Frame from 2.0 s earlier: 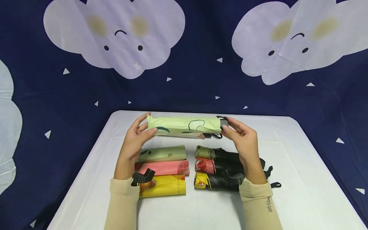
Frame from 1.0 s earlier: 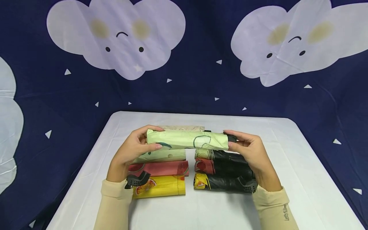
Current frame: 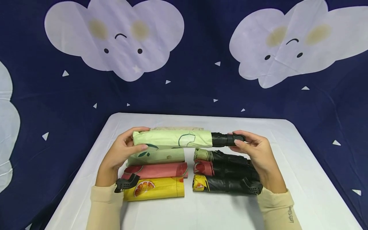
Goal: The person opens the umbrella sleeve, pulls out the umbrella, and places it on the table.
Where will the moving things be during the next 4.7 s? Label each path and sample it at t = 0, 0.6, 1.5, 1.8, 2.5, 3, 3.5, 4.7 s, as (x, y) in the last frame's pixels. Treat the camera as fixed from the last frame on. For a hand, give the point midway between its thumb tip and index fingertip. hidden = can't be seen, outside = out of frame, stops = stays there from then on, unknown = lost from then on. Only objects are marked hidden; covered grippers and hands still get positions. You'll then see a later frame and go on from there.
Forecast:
light green avocado-print umbrella sleeve: (173, 139) (168, 139) (162, 139) (153, 139) (144, 141) (153, 144) (161, 145) (165, 144)
black folded umbrella with light green tip: (227, 139) (227, 139) (228, 138) (227, 139) (236, 145) (228, 149) (228, 150) (224, 147)
left hand: (148, 139) (144, 141) (135, 143) (126, 144) (123, 143) (131, 139) (136, 140) (159, 125)
right hand: (235, 138) (239, 138) (252, 137) (259, 138) (265, 145) (254, 148) (251, 150) (211, 133)

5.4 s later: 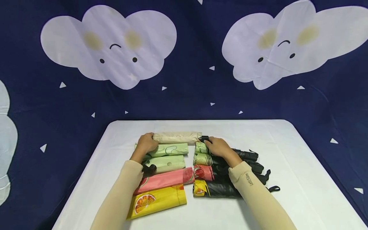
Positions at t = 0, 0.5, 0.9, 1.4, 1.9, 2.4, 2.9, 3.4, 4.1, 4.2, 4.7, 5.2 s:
cream umbrella sleeve: (178, 137) (178, 137) (181, 127) (182, 127) (182, 129) (181, 129) (178, 128) (173, 127) (162, 128) (162, 128) (158, 128) (153, 130)
black folded umbrella with coral tip: (205, 139) (206, 138) (212, 128) (221, 128) (221, 130) (220, 130) (220, 129) (219, 129) stops
left hand: (155, 138) (158, 138) (160, 128) (160, 127) (160, 129) (159, 128) (157, 127) (152, 126) (138, 127) (138, 127) (133, 128) (129, 131)
right hand: (207, 139) (208, 137) (216, 126) (221, 123) (221, 124) (219, 124) (222, 124) (223, 123) (230, 124) (230, 124) (237, 125) (247, 129)

